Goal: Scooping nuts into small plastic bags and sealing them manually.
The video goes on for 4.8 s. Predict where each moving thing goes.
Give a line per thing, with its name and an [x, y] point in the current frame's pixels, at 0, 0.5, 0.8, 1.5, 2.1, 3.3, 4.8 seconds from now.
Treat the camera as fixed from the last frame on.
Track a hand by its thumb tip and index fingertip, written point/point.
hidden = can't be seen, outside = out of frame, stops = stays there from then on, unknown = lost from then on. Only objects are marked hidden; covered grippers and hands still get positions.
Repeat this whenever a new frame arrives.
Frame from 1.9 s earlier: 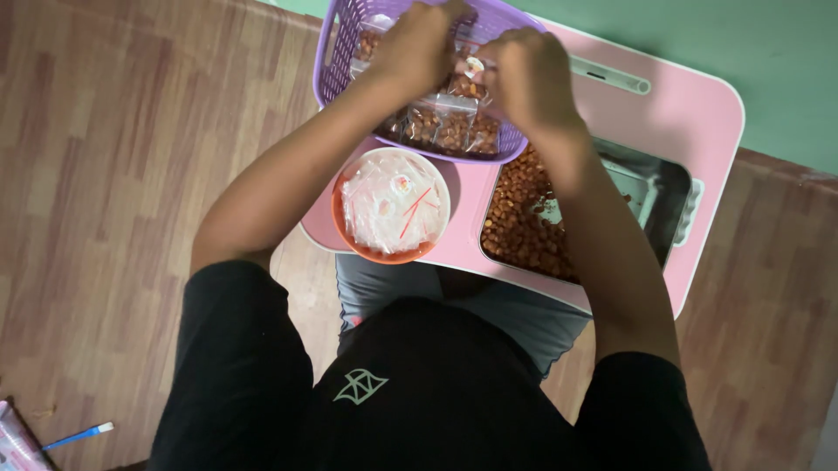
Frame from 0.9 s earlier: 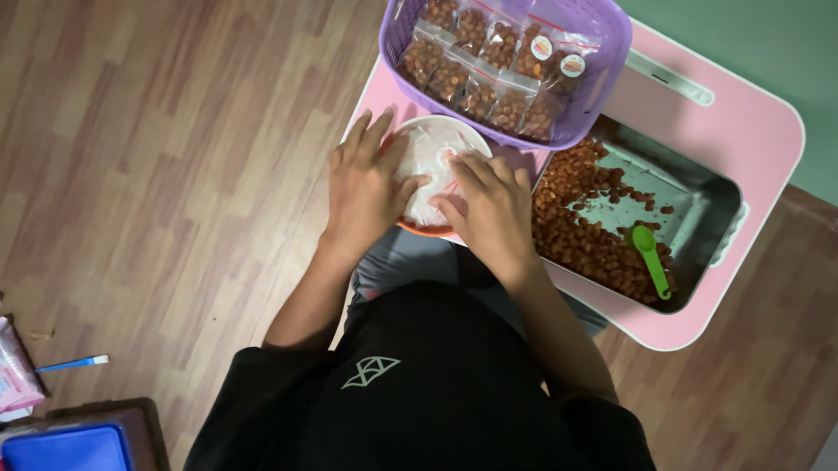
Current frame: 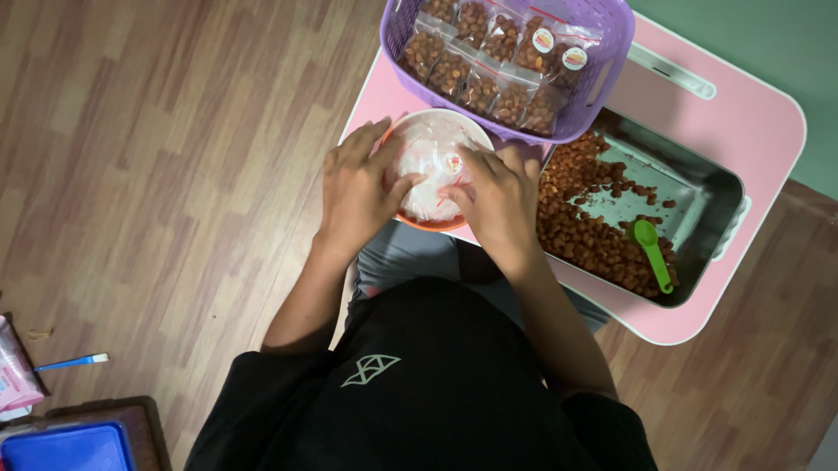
small clear zip bag with round sticker: [449, 165] [448, 165] [450, 165] [510, 176] [541, 213] [584, 279] [579, 299]
left hand: [418, 182]/[403, 139] [415, 180]/[401, 140] [412, 183]/[400, 144] [443, 186]/[424, 145] [543, 264]/[551, 249] [602, 302]/[585, 295] [579, 333]/[607, 295]
right hand: [442, 194]/[456, 146] [455, 179]/[460, 140] [449, 184]/[461, 136] [518, 178]/[536, 155] [558, 214]/[574, 204] [592, 289]/[601, 290] [575, 291]/[568, 291]

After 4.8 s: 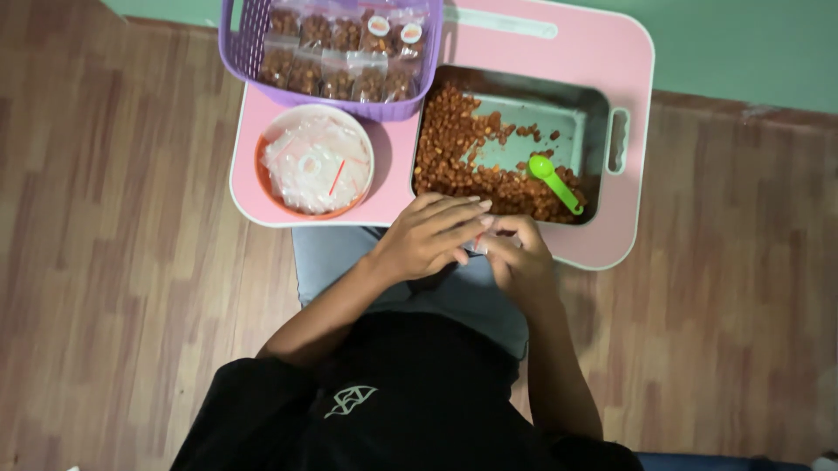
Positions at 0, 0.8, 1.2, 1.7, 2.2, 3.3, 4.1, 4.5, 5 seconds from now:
small clear zip bag with round sticker: [479, 241] [489, 195] [488, 180] [473, 153] [470, 166] [461, 158] [454, 144] [448, 139] [449, 139]
green plastic measuring scoop: [553, 181] [553, 181] [553, 181] [553, 181] [553, 181] [553, 186] [498, 149] [531, 139] [478, 139]
left hand: [473, 265]/[489, 222] [495, 214]/[508, 173] [499, 198]/[506, 154] [488, 174]/[487, 129] [483, 178]/[489, 145] [482, 174]/[482, 133] [468, 161]/[466, 117] [453, 159]/[452, 111] [450, 161]/[450, 111]
right hand: [485, 239]/[478, 241] [496, 206]/[509, 196] [505, 193]/[492, 181] [537, 180]/[539, 172] [457, 203]/[463, 175] [560, 205]/[578, 197] [505, 160]/[507, 156] [549, 139]/[543, 135] [487, 143]/[479, 151]

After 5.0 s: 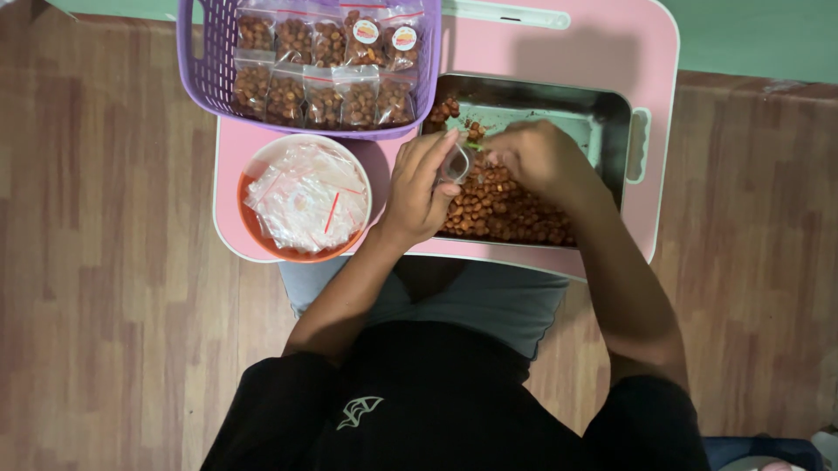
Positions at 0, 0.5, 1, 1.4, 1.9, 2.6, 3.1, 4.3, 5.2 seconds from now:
green plastic measuring scoop: [482, 148] [523, 178] [574, 187] [569, 176] [529, 166] [491, 162] [491, 164] [527, 168] [510, 174]
left hand: [456, 191]/[453, 132] [469, 190]/[452, 131] [475, 188]/[460, 137] [474, 189]/[467, 141] [474, 185]/[463, 135] [475, 182]/[461, 128] [476, 182]/[461, 127] [483, 186]/[471, 137] [483, 190]/[473, 141]
right hand: [493, 154]/[484, 162] [554, 188]/[538, 176] [601, 188]/[609, 176] [593, 178]/[608, 165] [553, 159]/[569, 134] [502, 159]/[495, 150] [507, 163]/[500, 157] [566, 176]/[564, 169] [536, 191]/[534, 181]

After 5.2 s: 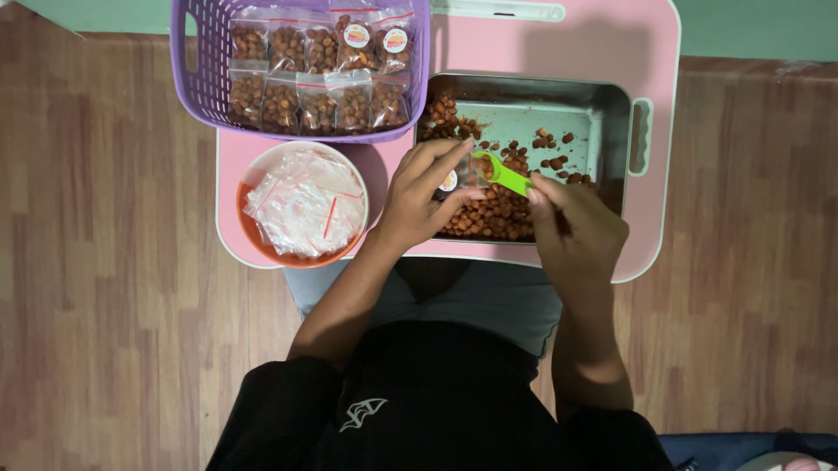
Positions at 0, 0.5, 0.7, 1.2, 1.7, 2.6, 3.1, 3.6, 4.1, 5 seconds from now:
green plastic measuring scoop: [505, 175] [501, 178] [502, 178] [509, 181] [566, 172] [576, 170] [530, 176] [534, 176] [537, 162] [504, 169]
left hand: [482, 191]/[469, 142] [486, 198]/[476, 143] [485, 199]/[478, 146] [485, 196]/[480, 148] [479, 195]/[475, 143] [482, 214]/[462, 133] [481, 195]/[463, 138] [481, 200]/[461, 135] [482, 196]/[473, 144] [480, 191]/[475, 144]
right hand: [534, 190]/[532, 180] [524, 201]/[522, 187] [526, 201]/[520, 185] [550, 197]/[539, 192] [605, 181]/[601, 173] [606, 160]/[603, 160] [553, 162]/[548, 167] [574, 164]/[563, 165] [586, 159]/[579, 157] [540, 172]/[533, 165]

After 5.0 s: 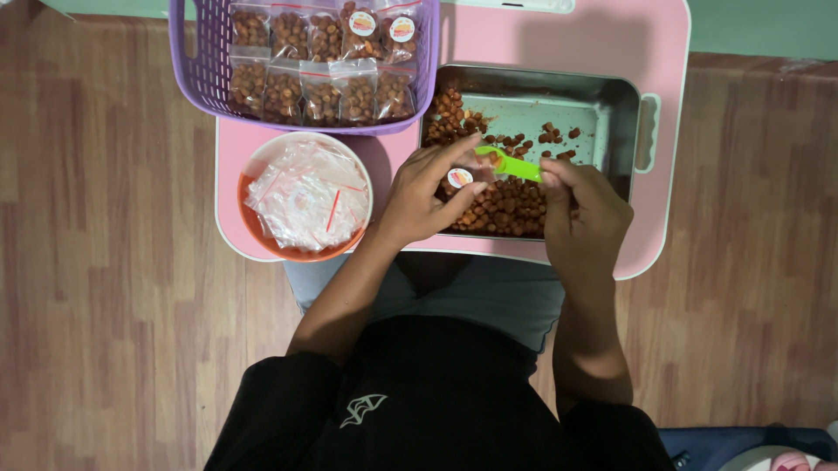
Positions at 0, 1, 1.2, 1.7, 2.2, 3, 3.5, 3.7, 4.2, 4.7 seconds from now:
green plastic measuring scoop: [512, 164] [516, 165] [547, 160] [570, 175] [543, 177] [529, 179] [542, 159] [531, 157] [519, 159] [517, 159]
left hand: [486, 185]/[483, 137] [477, 183]/[480, 139] [484, 189]/[480, 136] [483, 182]/[479, 130] [480, 187]/[467, 128] [484, 191]/[476, 142] [483, 192]/[482, 143] [484, 192]/[482, 144] [484, 193]/[476, 141] [482, 191]/[473, 141]
right hand: [549, 167]/[542, 159] [559, 176]/[545, 175] [595, 172]/[581, 170] [609, 169]/[603, 168] [571, 164]/[566, 163] [566, 168]/[559, 166] [592, 155]/[583, 153] [580, 157]/[574, 154] [564, 160]/[559, 157] [561, 162]/[557, 157]

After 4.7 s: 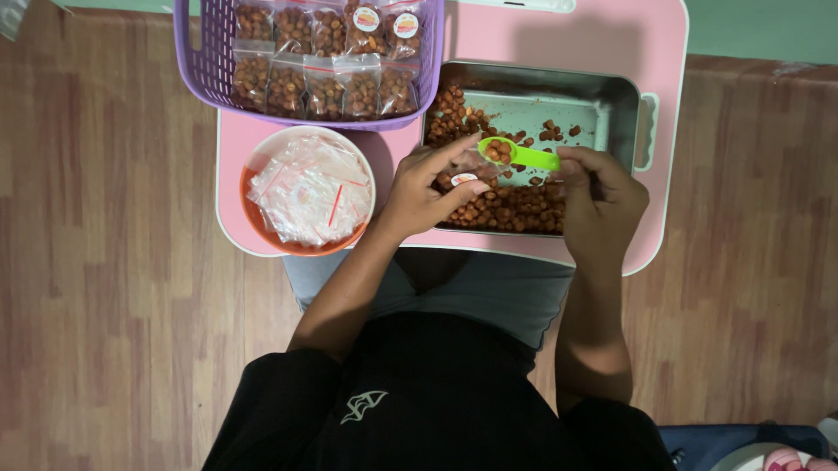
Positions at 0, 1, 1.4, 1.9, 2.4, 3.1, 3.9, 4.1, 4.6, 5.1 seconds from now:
small clear zip bag with round sticker: [470, 170] [470, 174] [471, 173] [473, 176] [481, 177] [478, 166] [476, 172] [485, 173] [493, 200] [498, 203]
green plastic measuring scoop: [521, 154] [519, 162] [517, 162] [525, 169] [543, 171] [573, 186] [590, 172] stops
left hand: [485, 187]/[477, 136] [482, 185]/[480, 152] [481, 183]/[478, 151] [487, 188]/[487, 160] [496, 190]/[501, 163] [497, 203]/[493, 145] [496, 192]/[493, 145] [497, 183]/[503, 160] [506, 204]/[512, 184] [498, 204]/[505, 189]
right hand: [564, 157]/[560, 152] [562, 167]/[555, 166] [561, 167]/[553, 167] [578, 171]/[559, 177] [604, 182]/[587, 188] [604, 187]/[598, 180] [640, 181]/[652, 166] [613, 183]/[625, 173] [509, 198]/[514, 188] [521, 194]/[520, 192]

